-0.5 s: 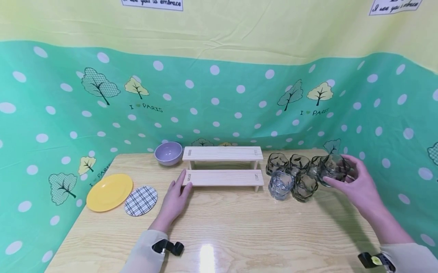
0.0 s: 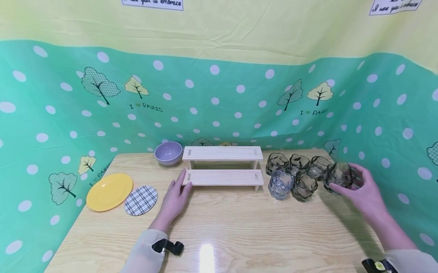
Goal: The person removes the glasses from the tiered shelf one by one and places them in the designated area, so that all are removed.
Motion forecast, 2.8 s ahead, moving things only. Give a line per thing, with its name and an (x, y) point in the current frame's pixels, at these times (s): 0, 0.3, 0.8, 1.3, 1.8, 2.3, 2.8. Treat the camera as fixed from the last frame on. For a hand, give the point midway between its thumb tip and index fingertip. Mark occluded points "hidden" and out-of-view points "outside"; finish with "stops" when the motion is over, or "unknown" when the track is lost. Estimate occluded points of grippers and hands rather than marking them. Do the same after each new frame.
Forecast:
smoky gray glass: (341, 177) (340, 182) (335, 189) (332, 189) stops
right hand: (342, 172) (342, 179) (336, 185) (334, 186) stops

